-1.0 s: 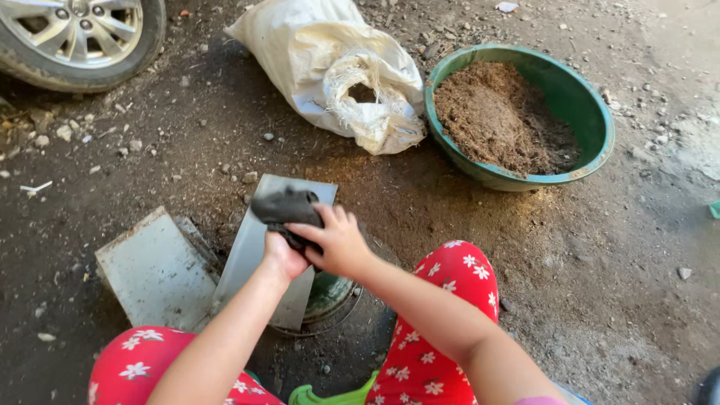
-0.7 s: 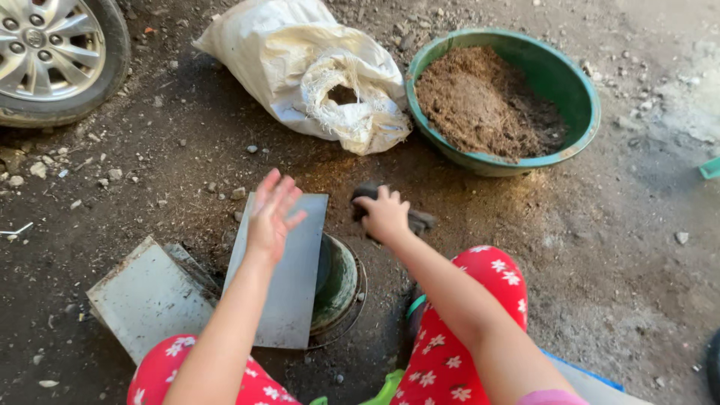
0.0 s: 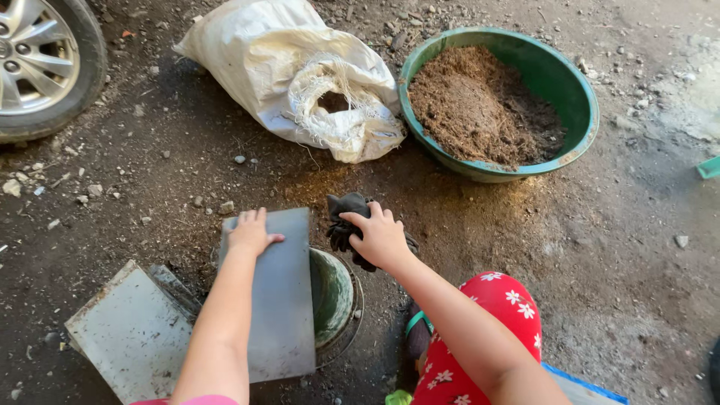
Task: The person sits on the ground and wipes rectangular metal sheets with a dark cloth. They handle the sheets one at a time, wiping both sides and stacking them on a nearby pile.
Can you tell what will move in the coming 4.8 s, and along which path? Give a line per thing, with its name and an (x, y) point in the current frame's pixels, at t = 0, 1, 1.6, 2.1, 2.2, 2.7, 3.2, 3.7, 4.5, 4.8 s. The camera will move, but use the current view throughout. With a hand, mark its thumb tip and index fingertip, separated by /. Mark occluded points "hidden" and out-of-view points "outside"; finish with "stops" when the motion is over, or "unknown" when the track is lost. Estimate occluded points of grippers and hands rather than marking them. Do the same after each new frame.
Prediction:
dark cloth: (354, 225) (267, 263) (307, 216) (271, 243) (256, 305) (396, 199) (257, 287) (430, 194) (330, 201) (387, 172)
rectangular metal sheet: (273, 295) (277, 303) (285, 304) (283, 295) (297, 271) (282, 285) (293, 275) (283, 284) (292, 309) (292, 309)
left hand: (286, 240)/(261, 207) (214, 342)/(216, 350) (223, 352)/(228, 358) (227, 334)/(231, 342) (224, 335)/(228, 342) (219, 339)/(224, 346) (245, 341)/(243, 343) (240, 341)/(236, 340) (296, 246)/(321, 245) (255, 188)/(284, 168)
right hand: (354, 238)/(343, 214) (277, 296)/(255, 275) (300, 233)/(288, 217) (290, 278)/(272, 254) (266, 334)/(242, 324) (391, 204)/(390, 194) (261, 314)/(248, 299) (395, 202)/(395, 188) (349, 227)/(327, 203) (387, 188)/(372, 171)

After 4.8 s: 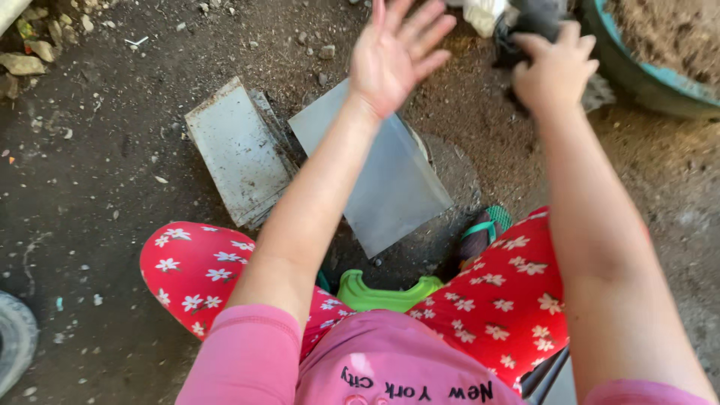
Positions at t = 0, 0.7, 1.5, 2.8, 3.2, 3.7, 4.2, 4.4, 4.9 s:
dark cloth: (538, 43) (510, 55) (341, 129) (520, 132) (499, 35) (439, 34) (540, 85) (535, 88) (430, 85)
rectangular metal sheet: (377, 171) (376, 170) (383, 149) (381, 148) (366, 96) (352, 109) (382, 141) (392, 145) (391, 159)
left hand: (372, 15)/(411, 0) (339, 156)/(288, 136) (301, 173)/(295, 175) (304, 162)/(302, 167) (282, 116)/(284, 110) (267, 129)/(270, 131) (351, 201)/(359, 197) (318, 202)/(324, 194) (331, 168)/(331, 168)
right hand: (526, 66)/(518, 36) (509, 70)/(504, 41) (334, 153)/(325, 137) (519, 121)/(531, 100) (503, 47)/outside (443, 66)/(435, 41) (583, 45)/(557, 38) (586, 64)/(558, 52) (430, 121)/(417, 91)

